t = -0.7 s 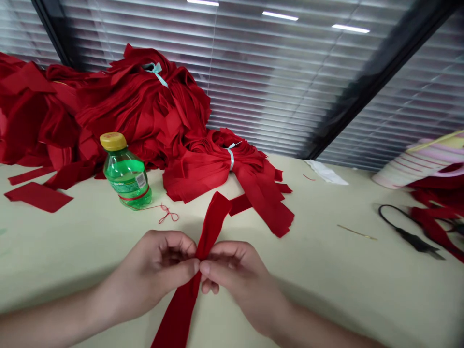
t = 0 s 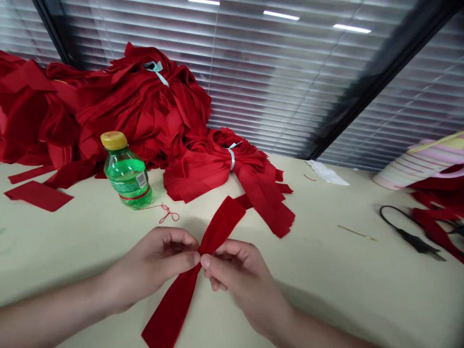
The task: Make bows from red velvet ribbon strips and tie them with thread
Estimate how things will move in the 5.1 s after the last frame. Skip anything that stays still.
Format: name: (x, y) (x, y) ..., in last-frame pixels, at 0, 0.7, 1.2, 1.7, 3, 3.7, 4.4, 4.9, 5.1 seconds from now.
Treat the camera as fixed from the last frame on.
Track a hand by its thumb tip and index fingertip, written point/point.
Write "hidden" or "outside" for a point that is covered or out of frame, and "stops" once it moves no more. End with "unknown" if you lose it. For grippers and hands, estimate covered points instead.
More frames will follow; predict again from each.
red velvet ribbon bow piece with pinched center: (200, 258) (197, 292) (198, 307) (199, 306) (195, 307) (197, 310) (197, 302) stops
left hand: (205, 256)/(199, 264) (194, 294)/(190, 297) (183, 316)/(190, 318) (201, 311)/(198, 316) (189, 313)/(199, 289) (187, 320)/(202, 296) (188, 308)/(191, 287) (189, 313)/(193, 291) (188, 311)/(193, 287)
right hand: (200, 257)/(208, 271) (225, 265)/(213, 252) (203, 305)/(202, 308) (200, 308)/(201, 309) (201, 305)/(200, 312) (200, 332)/(213, 335) (212, 302)/(215, 313) (211, 310)/(204, 318) (207, 310)/(201, 309)

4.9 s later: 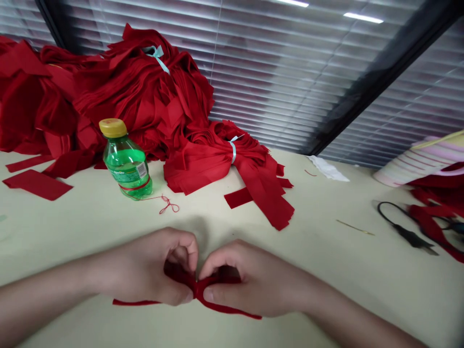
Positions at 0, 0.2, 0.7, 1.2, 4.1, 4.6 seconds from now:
red velvet ribbon bow piece with pinched center: (197, 289) (196, 286) (198, 291) (214, 244) (207, 224) (208, 225)
long red velvet ribbon strip: hidden hidden hidden hidden (270, 188) (257, 188)
left hand: (188, 298)/(193, 278) (188, 296)/(193, 275) (198, 285)/(190, 269) (212, 237)/(203, 221) (209, 247)/(226, 222) (242, 161)/(244, 152)
right hand: (210, 296)/(203, 303) (206, 296)/(200, 295) (210, 299)/(206, 281) (234, 240)/(240, 229) (275, 196)/(271, 197) (240, 173)/(243, 165)

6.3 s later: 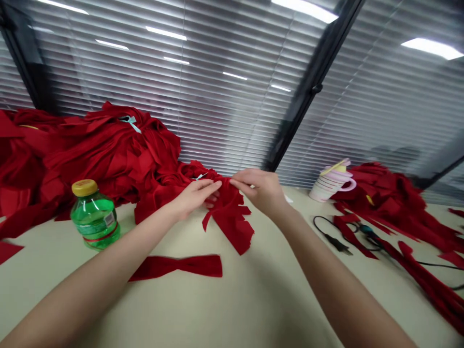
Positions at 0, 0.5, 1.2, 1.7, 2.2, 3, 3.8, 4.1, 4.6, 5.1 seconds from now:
long red velvet ribbon strip: (225, 184) (209, 195) (211, 209) (142, 333) (176, 308) (181, 310) (186, 315) (187, 316) stops
left hand: (224, 191)/(224, 188) (199, 185)/(196, 180) unknown
right hand: (233, 179)/(230, 185) (237, 187)/(233, 188) (285, 210)/(283, 191) (275, 307)/(275, 309) (232, 297)/(230, 298) (199, 304)/(198, 310) (189, 300)/(196, 305) (190, 301)/(196, 309) (187, 307)/(193, 311) (187, 306)/(194, 310)

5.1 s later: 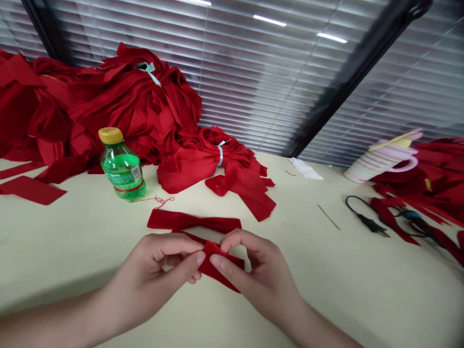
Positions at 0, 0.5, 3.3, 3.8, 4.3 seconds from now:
long red velvet ribbon strip: (215, 264) (210, 262) (138, 238) (139, 238) (137, 233)
left hand: (204, 257)/(212, 273) (201, 245)/(209, 262) unknown
right hand: (216, 254)/(223, 258) (213, 274)/(226, 266) (196, 251)/(194, 261) (206, 265)/(204, 280) (193, 257)/(201, 268)

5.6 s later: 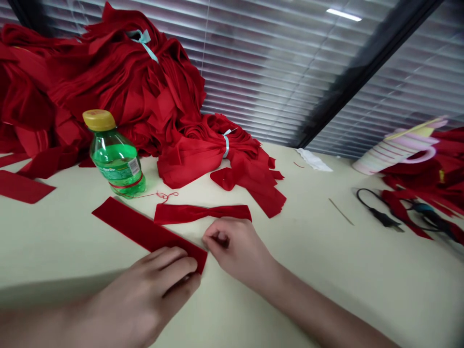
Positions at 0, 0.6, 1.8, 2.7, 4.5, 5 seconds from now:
long red velvet ribbon strip: (150, 235) (147, 235) (124, 243) (124, 244) (177, 236) (183, 238)
left hand: (166, 289)/(204, 278) (170, 278)/(205, 277) (110, 250)/(100, 247) (109, 258)/(108, 241) unknown
right hand: (213, 238)/(209, 247) (213, 255)/(210, 257) (119, 256)/(121, 243) (133, 249)/(128, 256) (244, 238)/(234, 242) (231, 250)/(218, 254)

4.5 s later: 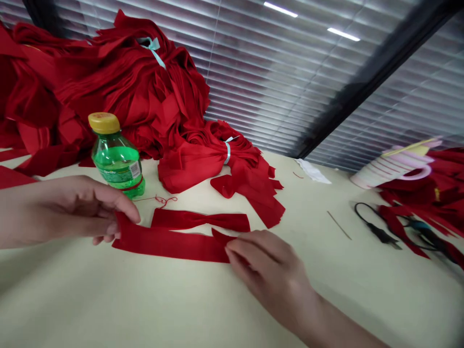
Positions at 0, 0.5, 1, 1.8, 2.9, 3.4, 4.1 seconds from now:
long red velvet ribbon strip: (174, 244) (180, 246) (189, 247) (199, 247) (201, 248) (199, 249) (210, 249)
right hand: (242, 250)/(233, 254) (229, 261)/(215, 265) (226, 260)/(214, 261) (221, 261)/(211, 263) (216, 267)/(207, 267) (212, 250)/(204, 256) (220, 251)/(216, 258)

